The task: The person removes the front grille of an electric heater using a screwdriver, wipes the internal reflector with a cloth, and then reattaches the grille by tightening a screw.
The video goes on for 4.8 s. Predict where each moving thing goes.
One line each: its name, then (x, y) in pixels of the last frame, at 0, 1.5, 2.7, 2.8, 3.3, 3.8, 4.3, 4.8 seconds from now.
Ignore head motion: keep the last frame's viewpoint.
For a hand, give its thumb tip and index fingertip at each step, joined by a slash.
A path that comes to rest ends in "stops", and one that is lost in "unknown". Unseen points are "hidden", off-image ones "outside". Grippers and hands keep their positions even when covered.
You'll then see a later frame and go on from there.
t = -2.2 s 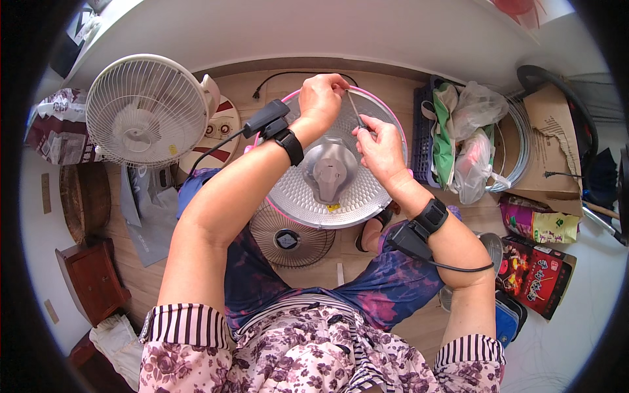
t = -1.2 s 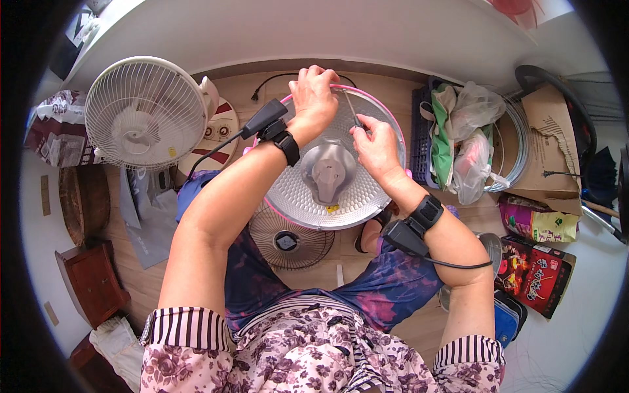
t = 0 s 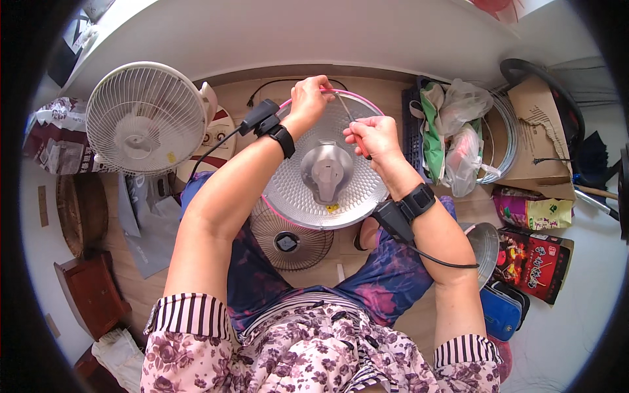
screwdriver with red and black handle: (353, 124) (350, 121) (395, 96) (398, 97) (401, 103) stops
left hand: (332, 96)/(327, 89) (332, 91)/(325, 90) (333, 91)/(330, 88) (328, 87)/(324, 84) (312, 93)/(311, 89) (294, 82)/(292, 88) (294, 100)/(291, 98) (290, 95)/(297, 86)
right hand: (352, 126)/(350, 128) (348, 129)/(358, 113) (389, 105)/(393, 100) (389, 105)/(391, 103) (378, 115)/(389, 118) (379, 115)/(393, 114) stops

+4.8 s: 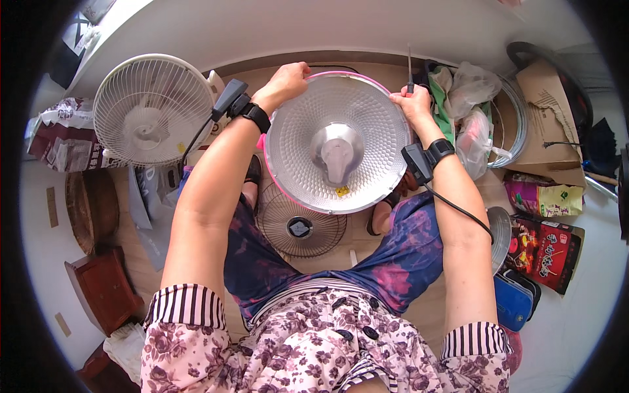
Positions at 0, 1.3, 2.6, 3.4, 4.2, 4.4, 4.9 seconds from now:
screwdriver with red and black handle: (411, 83) (419, 89) (418, 100) (416, 122) (406, 128) stops
left hand: (298, 82)/(304, 72) (319, 49)/(318, 54) (277, 126)/(267, 119) (275, 137)/(267, 124) (274, 133)/(267, 123) (275, 131)/(268, 123) (269, 136)/(272, 128)
right hand: (388, 96)/(400, 95) (401, 107)/(414, 106) (401, 115)/(411, 111) (405, 142)/(415, 133) (402, 156)/(404, 138) (403, 153)/(407, 139) (404, 152)/(412, 143)

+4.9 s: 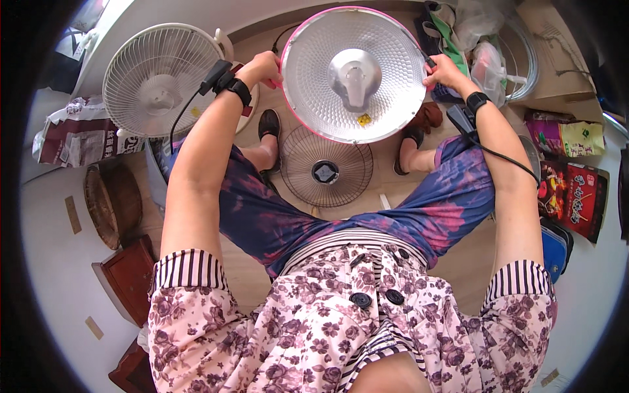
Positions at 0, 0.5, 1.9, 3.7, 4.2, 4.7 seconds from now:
pink-rimmed electric heater with silver reflector: (354, 76) (354, 74) (358, 75) (374, 44) stops
screwdriver with red and black handle: (427, 59) (435, 55) (434, 55) (449, 57) hidden hidden
left hand: (280, 81)/(282, 74) (275, 81)/(280, 76) (285, 78)/(278, 77) outside outside outside
right hand: (424, 84)/(431, 73) (428, 73)/(428, 69) (421, 66)/(424, 64) (447, 67)/(452, 57) (458, 62)/(458, 59) (444, 62)/(449, 60)

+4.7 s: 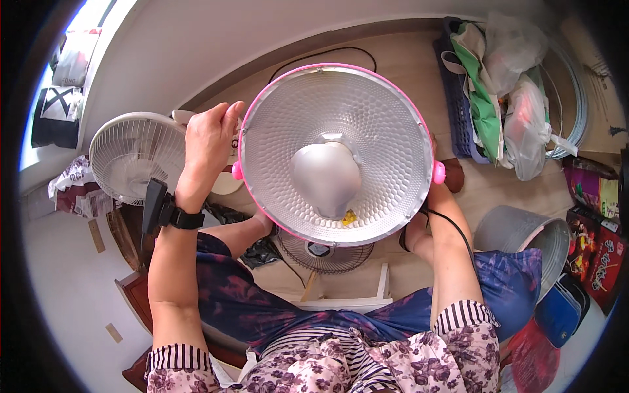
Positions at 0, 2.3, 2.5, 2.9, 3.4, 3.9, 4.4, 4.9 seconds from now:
screwdriver with red and black handle: hidden (354, 131) (355, 128) (361, 126) (360, 122) (340, 114) (341, 141) (350, 110)
small metal fastener: hidden (311, 150) (311, 148) (312, 149) (319, 150) (305, 139) (299, 145) (304, 123)
left hand: (230, 109)/(219, 127) (308, 150)/(313, 151) (307, 144)/(316, 147) (307, 139)/(320, 141) (317, 146)/(324, 146) (306, 137)/(314, 140) (293, 127)/(299, 140) (314, 91)/(319, 95)
right hand: (403, 136)/(408, 133) (316, 159)/(323, 151) (316, 157)/(325, 147) (317, 156)/(328, 147) (323, 156)/(331, 147) (307, 146)/(312, 141) (304, 146)/(312, 138) (313, 113)/(312, 86)

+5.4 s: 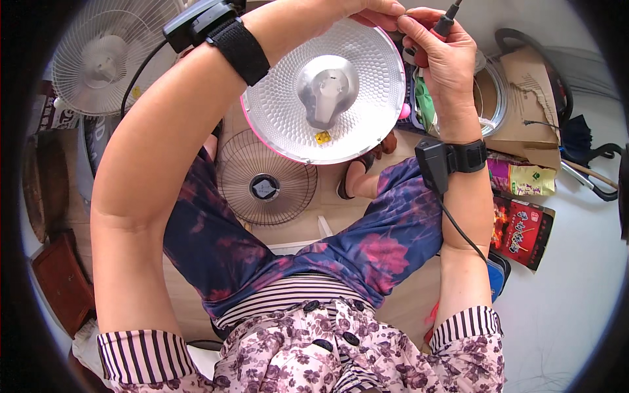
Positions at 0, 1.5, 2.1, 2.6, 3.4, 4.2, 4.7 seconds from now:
screwdriver with red and black handle: (448, 18) (434, 32) (437, 12) (436, 13) outside outside outside
small metal fastener: (403, 15) hidden (395, 1) (392, 9) outside outside outside
left hand: (404, 6)/(397, 11) (394, 6)/(392, 8) outside (390, 6)/(389, 7) outside outside outside
right hand: (406, 20)/(408, 18) (406, 15)/(402, 16) (405, 3)/(405, 0) (398, 12)/(399, 9) outside (380, 0)/outside (383, 1)/outside

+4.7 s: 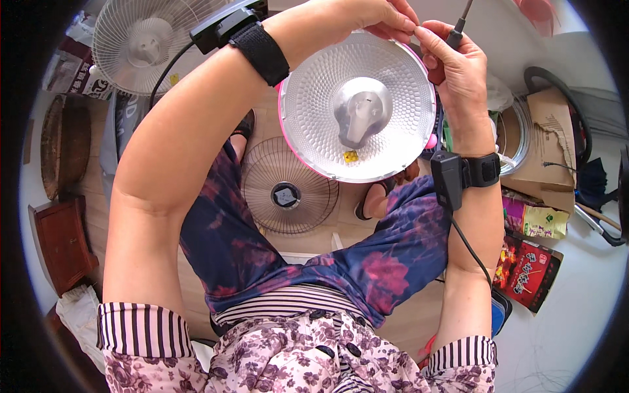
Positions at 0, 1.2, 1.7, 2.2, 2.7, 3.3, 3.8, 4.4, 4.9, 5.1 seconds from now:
screwdriver with red and black handle: (458, 29) (443, 92) (453, 104) (475, 97) (453, 107) (438, 108) (437, 105) stops
small metal fastener: (417, 28) hidden (424, 61) (410, 47) (423, 95) (416, 99) stops
left hand: (415, 24)/(416, 23) (423, 47)/(423, 47) (426, 57)/(428, 56) (400, 50)/(400, 48) (421, 91)/(423, 90) (412, 96)/(417, 95) stops
right hand: (423, 32)/(425, 28) (432, 52)/(433, 52) (452, 65)/(439, 67) (465, 89)/(458, 88) (443, 110)/(440, 118) (427, 110)/(423, 117) unknown

